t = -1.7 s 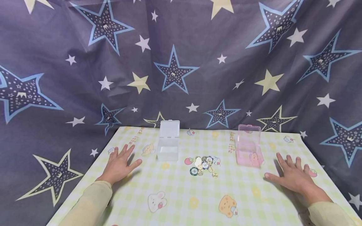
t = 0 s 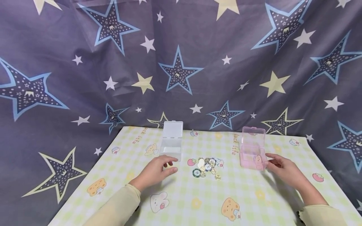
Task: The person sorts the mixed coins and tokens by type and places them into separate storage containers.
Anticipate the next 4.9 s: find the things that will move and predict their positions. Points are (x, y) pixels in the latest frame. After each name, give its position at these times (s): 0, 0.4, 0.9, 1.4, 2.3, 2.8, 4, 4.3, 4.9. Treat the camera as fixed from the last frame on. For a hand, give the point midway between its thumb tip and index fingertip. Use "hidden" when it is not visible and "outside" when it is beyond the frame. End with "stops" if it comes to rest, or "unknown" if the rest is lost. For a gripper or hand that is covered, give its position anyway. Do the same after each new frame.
green-rimmed token: (197, 173) (197, 173) (197, 173) (197, 173) (197, 173) (197, 173) (199, 173) (199, 173) (204, 162)
left hand: (173, 164) (181, 167) (190, 171) (193, 172) (193, 172) (193, 173) (195, 173) (195, 173) (200, 162)

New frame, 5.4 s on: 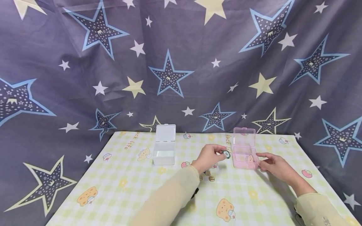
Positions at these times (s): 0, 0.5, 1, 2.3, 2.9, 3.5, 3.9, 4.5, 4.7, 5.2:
green-rimmed token: (227, 154) (236, 156) (236, 155) (240, 162) stops
left hand: (221, 153) (230, 155) (230, 154) (198, 149) (197, 167) stops

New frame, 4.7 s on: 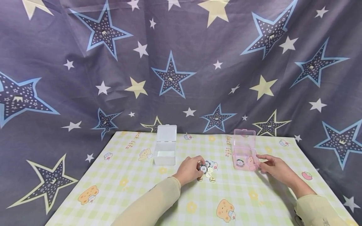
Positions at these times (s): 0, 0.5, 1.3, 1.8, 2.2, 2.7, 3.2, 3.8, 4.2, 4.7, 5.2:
black-rimmed token: (204, 169) (203, 167) (211, 160) (220, 157) (227, 155) (231, 156) (233, 156) (233, 156) (236, 155) (240, 163) (240, 163)
left hand: (198, 169) (199, 166) (206, 158) (215, 156) (221, 154) (225, 154) (227, 155) (228, 155) (229, 154) (229, 153) (219, 150)

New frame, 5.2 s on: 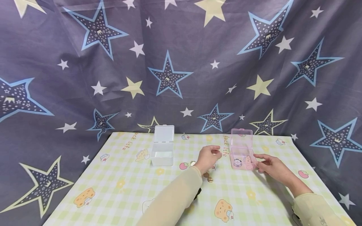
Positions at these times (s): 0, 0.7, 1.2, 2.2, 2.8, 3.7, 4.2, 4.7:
left hand: (216, 150) (200, 154) (200, 163) (200, 165) (200, 165) (202, 164) (200, 164) (200, 161)

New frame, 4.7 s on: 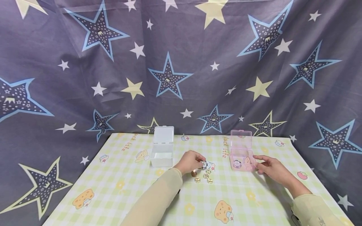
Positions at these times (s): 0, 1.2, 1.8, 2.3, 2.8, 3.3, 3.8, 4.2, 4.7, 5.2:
blue-rimmed token: (205, 164) (221, 155) (231, 158) (231, 157) (237, 164) stops
left hand: (200, 162) (214, 153) (224, 156) (224, 154) (225, 156) (223, 156) (214, 147) (204, 152) (203, 162) (203, 163)

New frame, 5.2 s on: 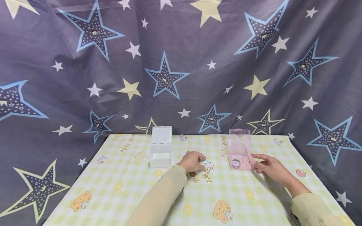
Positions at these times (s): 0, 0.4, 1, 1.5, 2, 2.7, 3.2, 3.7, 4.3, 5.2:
white token: (205, 164) (204, 164) (205, 164) (205, 164) (206, 164) (212, 158) (223, 157) (229, 157) (235, 162) (235, 162)
left hand: (201, 163) (201, 163) (201, 164) (200, 165) (200, 163) (207, 157) (216, 156) (223, 155) (224, 154) (208, 150)

